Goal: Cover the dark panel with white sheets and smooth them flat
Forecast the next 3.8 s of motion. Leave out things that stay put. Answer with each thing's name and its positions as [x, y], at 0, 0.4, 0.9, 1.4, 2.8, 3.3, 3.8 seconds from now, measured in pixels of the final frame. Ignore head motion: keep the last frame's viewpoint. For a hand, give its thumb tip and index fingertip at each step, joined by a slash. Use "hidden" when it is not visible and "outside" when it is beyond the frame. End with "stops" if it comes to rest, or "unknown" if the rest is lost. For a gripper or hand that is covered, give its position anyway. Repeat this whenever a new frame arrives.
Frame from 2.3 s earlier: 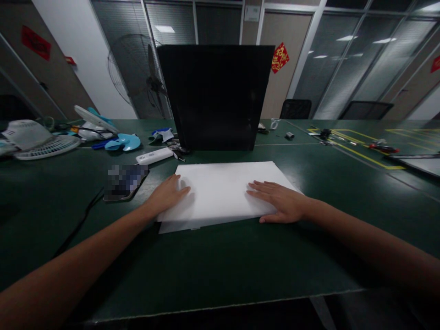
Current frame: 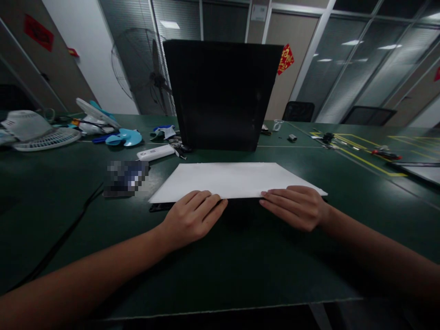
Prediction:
dark flat display panel: [237, 201] [247, 207] hidden hidden [270, 214] [229, 188] [226, 191]
matte white sheet: [234, 181] [241, 185] [315, 204] [334, 196] [364, 178] [350, 174] [251, 189]
left hand: [216, 208]/[226, 202] [220, 216]/[230, 211] [259, 214]/[269, 214] [290, 202]/[295, 200] [219, 232]/[242, 217] [205, 222]/[224, 210] [220, 220]/[235, 212]
right hand: [274, 209]/[260, 206] [282, 224]/[268, 220] [331, 271]/[305, 262] [318, 218]/[306, 213] [336, 178]/[336, 174] [323, 185]/[320, 178] [261, 214]/[244, 209]

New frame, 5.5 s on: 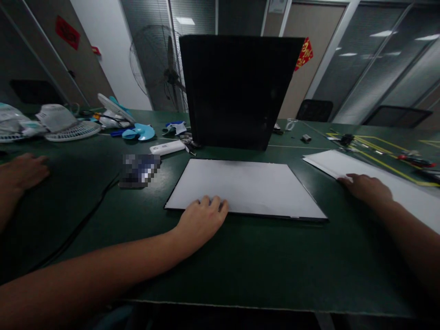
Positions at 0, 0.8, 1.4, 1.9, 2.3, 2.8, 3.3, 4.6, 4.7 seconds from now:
matte white sheet: [375, 182] [267, 187] [240, 183] [250, 185] [238, 187] [197, 180] stops
matte white sheet: hidden [385, 189] [385, 189] [385, 189] [385, 189] [385, 189] [388, 190] [275, 188] [274, 188]
left hand: [214, 212]/[224, 203] [227, 212]/[249, 202] [216, 214]/[231, 203] [216, 212]/[228, 204] [215, 212]/[227, 203] [215, 211]/[223, 204] [213, 211]/[223, 205] [220, 209]/[231, 202] [221, 209]/[233, 201]
right hand: [340, 176]/[346, 177] [275, 206]/[261, 199] [266, 194]/[260, 188] [297, 174]/[305, 173] [291, 174]/[296, 170] [319, 168]/[325, 160] [338, 176]/[344, 175] [278, 205]/[269, 203] [280, 193]/[276, 188]

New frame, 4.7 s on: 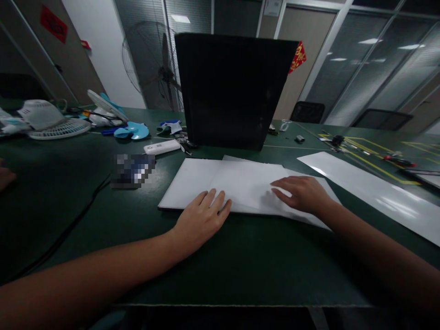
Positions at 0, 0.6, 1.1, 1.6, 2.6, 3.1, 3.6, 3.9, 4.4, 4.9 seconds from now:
matte white sheet: [269, 188] [264, 189] [264, 191] [257, 190] [241, 188] [237, 187] stops
glossy white sheet: [370, 190] [370, 190] [370, 190] [370, 190] [370, 190] [370, 190] [370, 191] [373, 191] [324, 161] [274, 186]
left hand: [217, 210]/[229, 201] [214, 212]/[227, 202] [212, 212]/[223, 203] [209, 210]/[218, 202] [210, 210]/[218, 200] [210, 209]/[215, 194] [212, 211]/[221, 206] stops
right hand: [275, 193]/[271, 188] [272, 191]/[268, 177] [302, 174]/[311, 172] [299, 176]/[309, 174] [286, 174]/[291, 169] [288, 174]/[291, 167] [327, 177]/[339, 176] [329, 177]/[338, 178] [316, 159]/[321, 157] [261, 199]/[256, 189]

